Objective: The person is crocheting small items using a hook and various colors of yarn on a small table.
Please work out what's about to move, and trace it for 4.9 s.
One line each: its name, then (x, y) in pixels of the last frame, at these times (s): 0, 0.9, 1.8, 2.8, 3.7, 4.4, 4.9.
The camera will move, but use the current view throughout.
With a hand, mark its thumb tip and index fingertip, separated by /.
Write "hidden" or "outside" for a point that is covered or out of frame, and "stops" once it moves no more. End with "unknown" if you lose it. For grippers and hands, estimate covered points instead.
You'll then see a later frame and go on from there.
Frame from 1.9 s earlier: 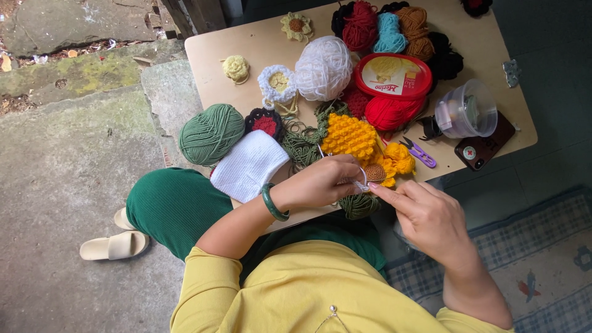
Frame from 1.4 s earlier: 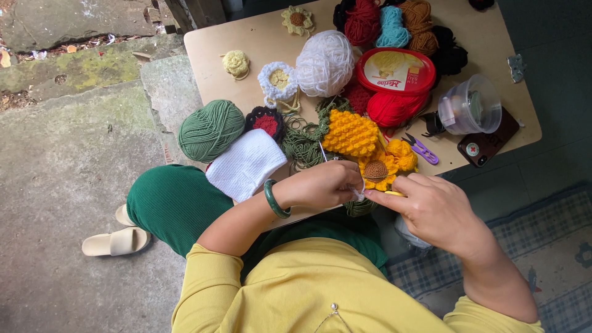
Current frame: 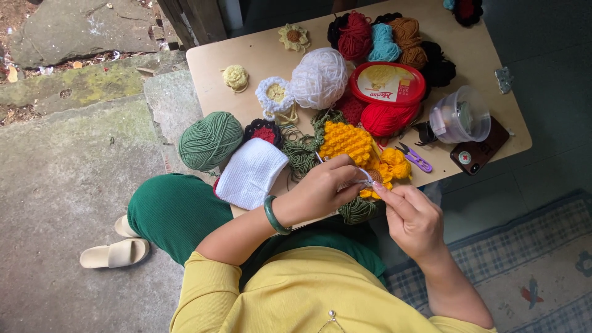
yellow-handled crochet hook: (376, 187) (373, 184) (376, 181) (370, 176) (371, 188) stops
left hand: (361, 187)/(362, 180) (366, 180)/(369, 172) (372, 184)/(370, 169) (358, 177)/(363, 146) (353, 187)/(375, 176) (361, 188)/(374, 170) (367, 185)/(374, 169)
right hand: (388, 198)/(376, 190) (374, 195)/(371, 182) (378, 186)/(376, 169) (376, 185)/(371, 176) (384, 196)/(374, 194) (380, 194)/(367, 179) (380, 191)/(369, 177)

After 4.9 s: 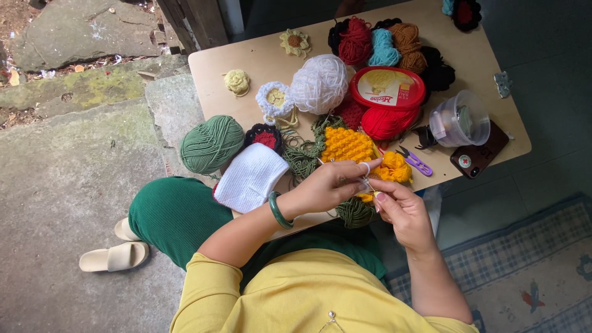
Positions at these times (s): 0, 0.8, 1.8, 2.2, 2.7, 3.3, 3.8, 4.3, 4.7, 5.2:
yellow-handled crochet hook: (374, 191) (372, 185) (370, 189) (374, 197) (374, 195) (375, 196) (371, 194) (368, 189) (366, 186) (366, 182)
left hand: (367, 189)/(374, 172) (359, 183)/(367, 163) (354, 189)/(375, 176) (354, 190)/(370, 182) (354, 186)/(369, 175) (355, 190)/(371, 173) (355, 189)/(368, 173) (354, 186)/(361, 178) (354, 179)/(365, 168) (357, 179)/(364, 166)
right hand: (380, 195)/(369, 181) (374, 192)/(371, 181) (377, 199)/(371, 190) (383, 203)/(375, 192) (380, 198)/(369, 182) (380, 199)/(368, 182) (376, 196)/(366, 178) (380, 199)/(363, 185) (368, 194)/(362, 176) (367, 187)/(365, 173)

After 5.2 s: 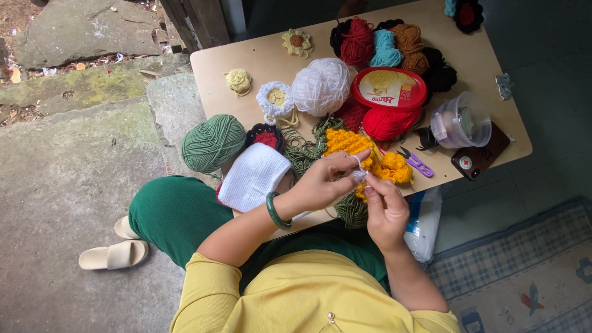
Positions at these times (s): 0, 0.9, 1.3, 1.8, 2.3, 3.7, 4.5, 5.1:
yellow-handled crochet hook: (368, 182) (377, 185) (388, 169) (418, 159) (381, 167) (372, 178) (370, 181) (380, 188)
white crocheted piece with strap: (253, 178) (254, 176) (259, 171) (274, 191) (269, 162) (272, 162) stops
white yarn ball: (321, 87) (321, 87) (321, 87) (308, 79) (315, 83) stops
left hand: (360, 179)/(366, 166) (363, 177)/(371, 167) (347, 166)/(353, 150) (359, 155)/(434, 102) (365, 170)/(364, 117) (356, 176)/(361, 163) (355, 179)/(363, 166) (369, 189)/(381, 160)
right hand: (369, 187)/(367, 174) (383, 188)/(373, 170) (393, 181)/(386, 161) (423, 175)/(419, 152) (387, 172)/(382, 147) (378, 187)/(372, 177) (379, 192)/(372, 181) (388, 194)/(380, 175)

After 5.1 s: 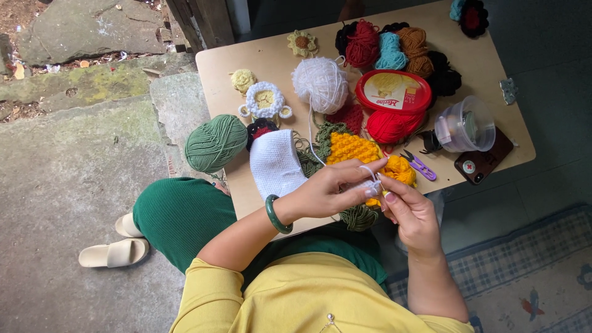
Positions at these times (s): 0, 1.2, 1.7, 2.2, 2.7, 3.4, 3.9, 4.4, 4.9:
yellow-handled crochet hook: (383, 191) (376, 183) (374, 187) (377, 194) (376, 188) (373, 199) (379, 198) (375, 189) (376, 189)
left hand: (372, 192)/(385, 163) (366, 183)/(377, 157) (374, 191)/(375, 168) (357, 188)/(367, 181) (362, 185)/(368, 171) (351, 194)/(368, 184) (361, 194)/(372, 185) (360, 185)/(370, 179) (370, 187)/(373, 175)
right hand: (390, 197)/(383, 178) (383, 197)/(375, 177) (375, 192)/(373, 177) (382, 200)/(370, 180) (381, 190)/(378, 174) (382, 210)/(376, 204) (384, 205)/(375, 190) (387, 202)/(373, 187) (378, 196)/(377, 180)

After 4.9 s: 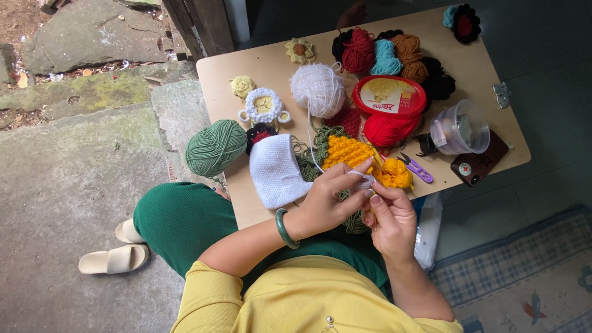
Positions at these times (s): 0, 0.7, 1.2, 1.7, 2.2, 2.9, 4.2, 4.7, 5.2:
yellow-handled crochet hook: (373, 192) (377, 197) (379, 197) (374, 197) (372, 202) (375, 201) (371, 216) (371, 202) (370, 196)
left hand: (366, 190)/(369, 178) (367, 200)/(377, 187) (369, 196)/(382, 163) (358, 194)/(363, 187) (356, 203)/(361, 203) (358, 199)/(376, 172) (357, 217)/(370, 212) (360, 205)/(369, 195) (357, 193)/(369, 177)
right hand: (375, 199)/(374, 183) (382, 203)/(369, 184) (384, 205)/(376, 189) (378, 199)/(376, 188) (381, 212)/(376, 204) (382, 208)/(372, 194) (384, 218)/(366, 215) (382, 211)/(371, 202) (382, 206)/(369, 195)

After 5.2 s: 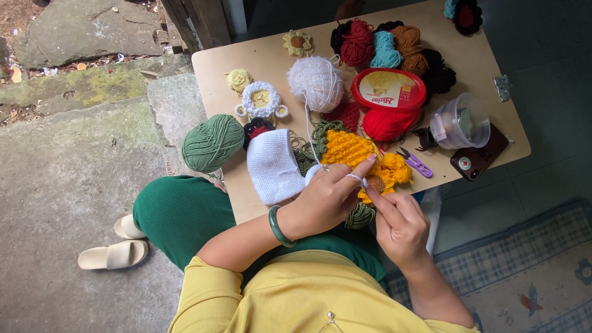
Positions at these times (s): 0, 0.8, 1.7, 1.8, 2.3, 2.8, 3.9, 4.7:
yellow-handled crochet hook: (369, 191) (368, 189) (375, 188) (373, 188) (369, 184) (372, 197) (377, 208) (378, 194)
left hand: (356, 188)/(369, 171) (358, 185)/(372, 155) (370, 185)/(374, 172) (368, 184)/(373, 168) (358, 183)/(368, 176) (365, 197)/(371, 189) (362, 203)/(366, 202) (363, 194)/(371, 187)

